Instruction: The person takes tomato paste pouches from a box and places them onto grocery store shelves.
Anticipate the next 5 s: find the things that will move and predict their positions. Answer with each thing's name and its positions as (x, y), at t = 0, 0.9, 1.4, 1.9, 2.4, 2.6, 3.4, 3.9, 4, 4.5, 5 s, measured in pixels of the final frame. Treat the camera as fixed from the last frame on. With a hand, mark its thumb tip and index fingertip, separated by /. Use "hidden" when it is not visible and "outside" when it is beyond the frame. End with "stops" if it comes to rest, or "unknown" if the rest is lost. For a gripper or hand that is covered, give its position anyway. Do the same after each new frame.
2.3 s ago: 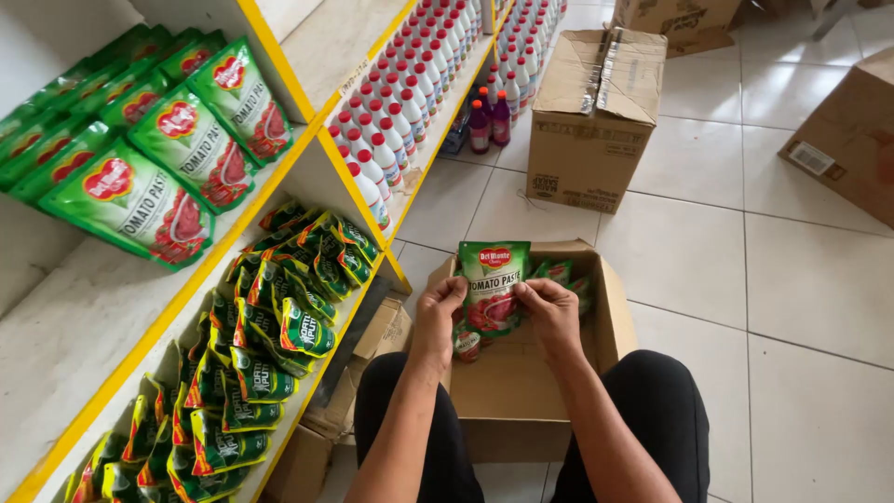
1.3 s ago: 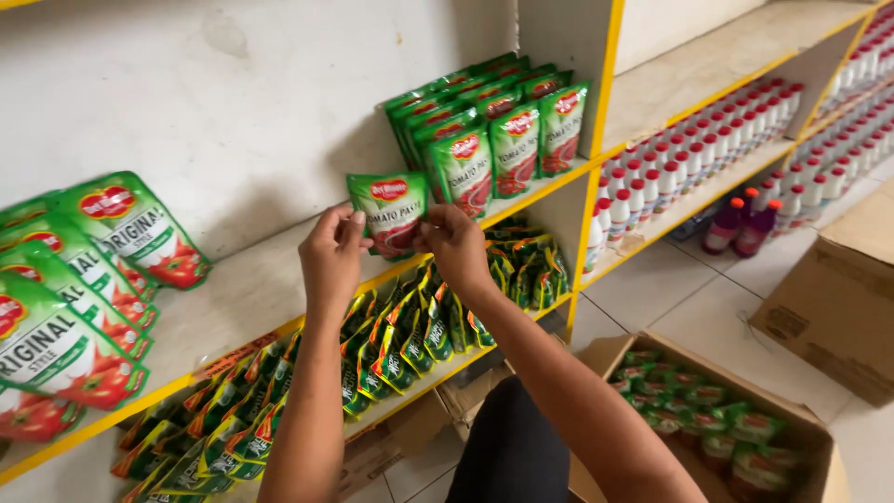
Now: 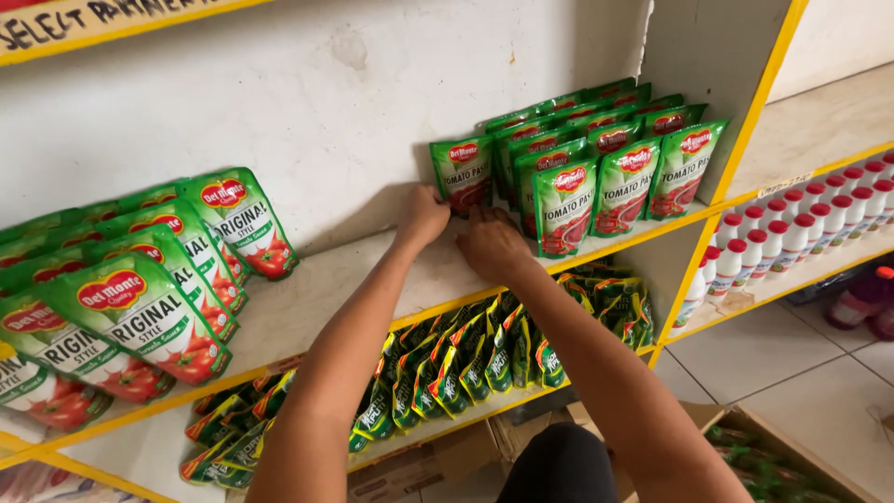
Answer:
green tomato paste pouch: hidden hidden hidden hidden outside outside outside outside outside (848, 474) outside
left hand: (446, 203)/(442, 203) (440, 208)/(440, 200) (774, 446)/(759, 441) outside (704, 479)/(697, 478) (694, 473)/(699, 475) (693, 491)/(705, 484) (881, 471)/(883, 497) (892, 471)/outside (812, 403)/(827, 418) outside
right hand: (456, 239)/(473, 211) (456, 255)/(472, 219) (776, 439)/(770, 432) outside outside (747, 502)/(745, 495) outside outside outside outside outside

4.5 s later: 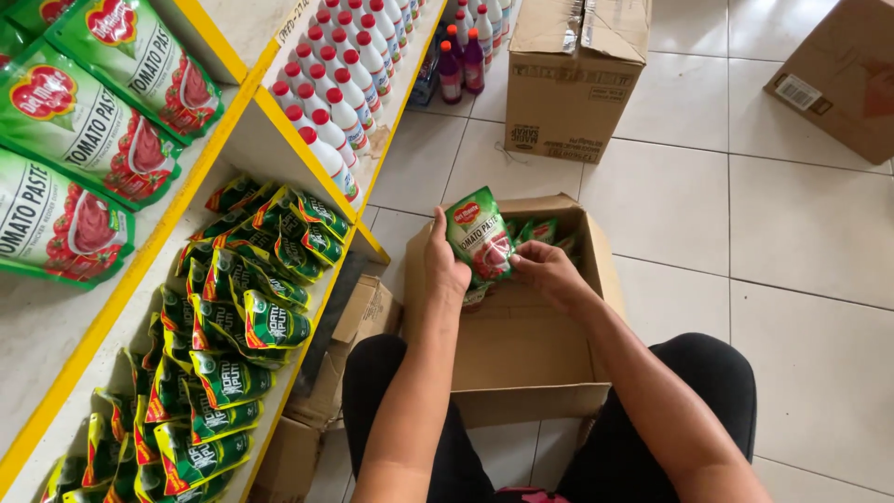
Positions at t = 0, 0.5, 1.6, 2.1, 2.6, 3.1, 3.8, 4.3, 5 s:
green tomato paste pouch: (479, 235) (532, 175) (512, 197) (518, 193) (519, 204) (499, 238) (492, 243) (498, 245) (501, 244)
left hand: (435, 209)/(452, 207) (525, 242)/(499, 199) (466, 214)/(474, 209) (481, 217)/(487, 214) (479, 218)/(483, 222) (475, 212)/(471, 234) (456, 207)/(471, 227) (460, 210)/(475, 217) (463, 212)/(475, 209)
right hand: (517, 254)/(514, 255) (556, 211)/(553, 215) (507, 240)/(500, 233) (525, 222)/(521, 227) (544, 203)/(541, 201) (519, 221)/(518, 220) (517, 224)/(522, 225) (528, 223)/(521, 217) (533, 205)/(537, 220)

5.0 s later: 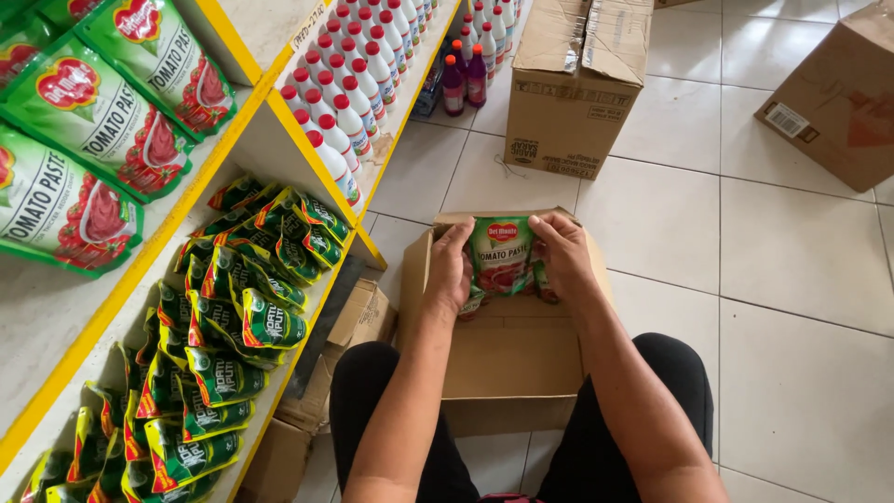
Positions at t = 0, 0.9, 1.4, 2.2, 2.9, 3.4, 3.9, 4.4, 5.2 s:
green tomato paste pouch: (501, 254) (506, 231) (510, 227) (487, 232) (473, 235) (465, 230) (480, 217) (490, 195) (62, 254)
left hand: (466, 221)/(478, 220) (473, 225)/(476, 220) (481, 231)/(487, 231) (452, 210)/(459, 219) (437, 214)/(445, 215) (422, 208)/(432, 213) (429, 206)/(439, 208) (470, 228)/(470, 220) (36, 338)/(33, 339)
right hand: (534, 218)/(537, 233) (532, 223)/(534, 225) (544, 215)/(540, 220) (513, 250)/(514, 246) (497, 259)/(502, 256) (498, 251)/(497, 245) (513, 239)/(510, 236) (524, 223)/(520, 219) (173, 254)/(178, 247)

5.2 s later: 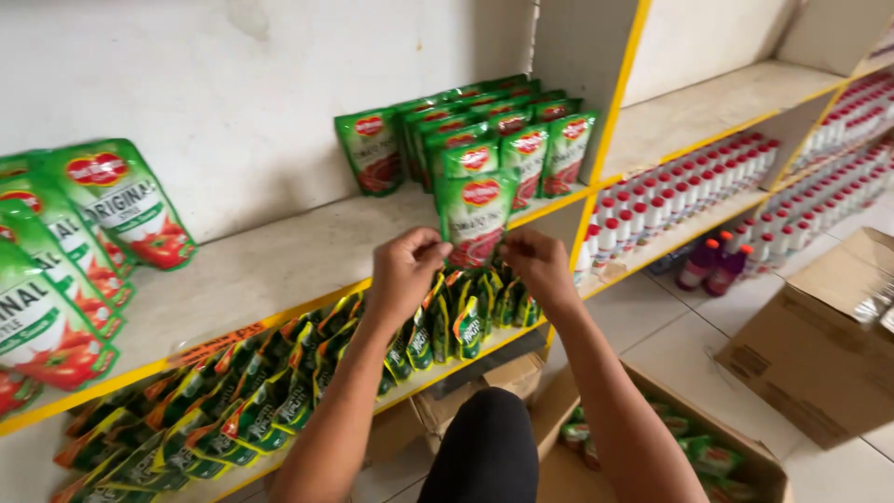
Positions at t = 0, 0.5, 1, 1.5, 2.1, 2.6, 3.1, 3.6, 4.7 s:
green tomato paste pouch: (475, 218) (370, 170) (374, 160) (378, 161) (372, 131) stops
green tomato paste pouch: hidden hidden hidden hidden hidden hidden (634, 463) (728, 422) (761, 383)
left hand: (449, 246)/(444, 246) (358, 198)/(355, 201) (356, 184)/(349, 184) (358, 190)/(354, 186) (563, 297)/(559, 294) (668, 444)/(664, 443) (608, 439)/(622, 435) (697, 420)/(695, 424) (731, 400)/(725, 366)
right hand: (503, 251)/(506, 249) (379, 240)/(383, 202) (380, 221)/(386, 211) (382, 223)/(391, 222) (573, 281)/(573, 292) (673, 444)/(674, 437) (639, 458)/(645, 458) (767, 434)/(759, 427) (773, 421)/(765, 424)

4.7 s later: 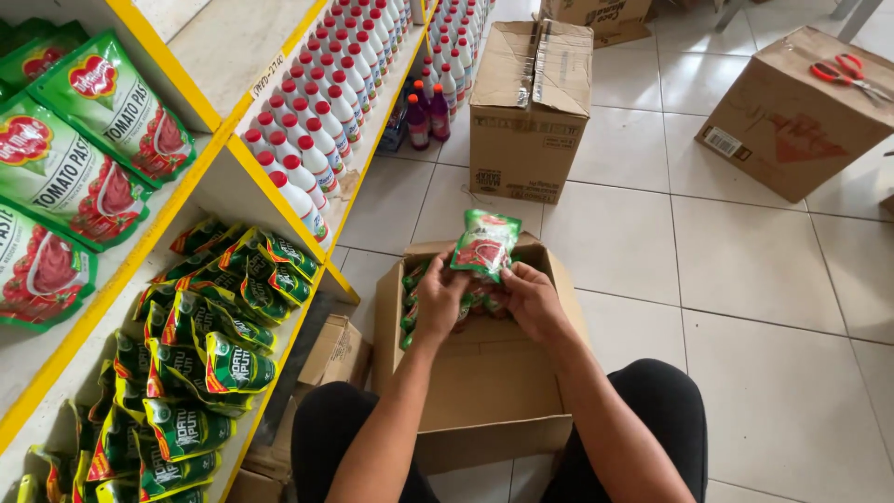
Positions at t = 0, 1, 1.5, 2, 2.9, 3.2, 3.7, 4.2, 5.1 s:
green tomato paste pouch: (485, 245) (479, 235) (495, 265) (362, 263) outside outside outside outside outside
left hand: (475, 275)/(458, 247) (460, 274)/(456, 269) (470, 264)/(470, 256) (324, 275)/(319, 277) outside outside outside (256, 325)/(250, 333) (448, 325)/(449, 312)
right hand: (507, 268)/(504, 275) (515, 281)/(522, 231) (521, 263)/(523, 259) (403, 247)/(399, 242) outside outside outside (283, 300)/(279, 296) (456, 344)/(457, 338)

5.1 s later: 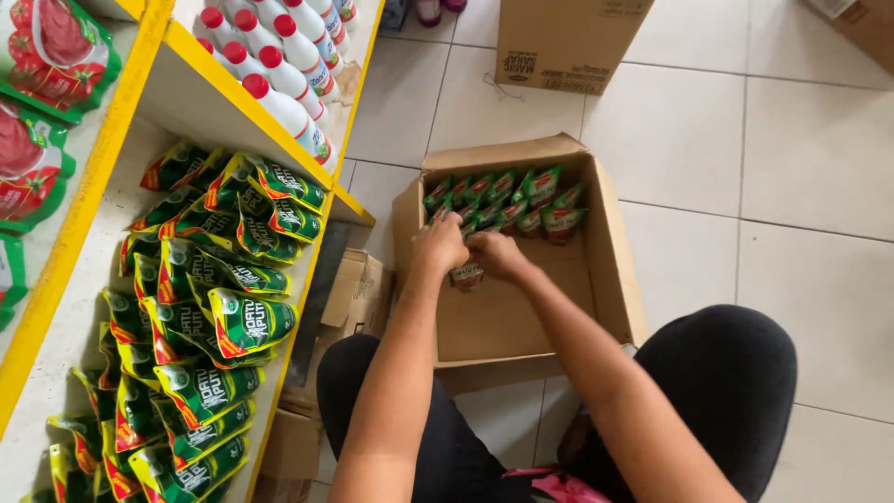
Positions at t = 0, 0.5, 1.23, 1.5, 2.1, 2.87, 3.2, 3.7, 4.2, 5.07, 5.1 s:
green tomato paste pouch: (467, 265) (540, 199) (530, 164) (523, 177) (487, 150) (449, 231) (102, 323) outside outside outside outside
left hand: (460, 238)/(461, 224) (526, 203)/(533, 204) (488, 180)/(506, 189) (489, 183)/(512, 192) (458, 181)/(470, 187) (411, 242)/(408, 226) (55, 381)/(59, 361) outside outside (54, 442)/(38, 435) (144, 397)/(137, 391)
right hand: (469, 256)/(470, 250) (564, 184)/(563, 181) (547, 194)/(537, 205) (518, 233)/(551, 165) (576, 176)/(565, 150) (487, 156)/(485, 145) (222, 302)/(205, 286) outside outside (161, 345)/(129, 321) (200, 321)/(173, 297)

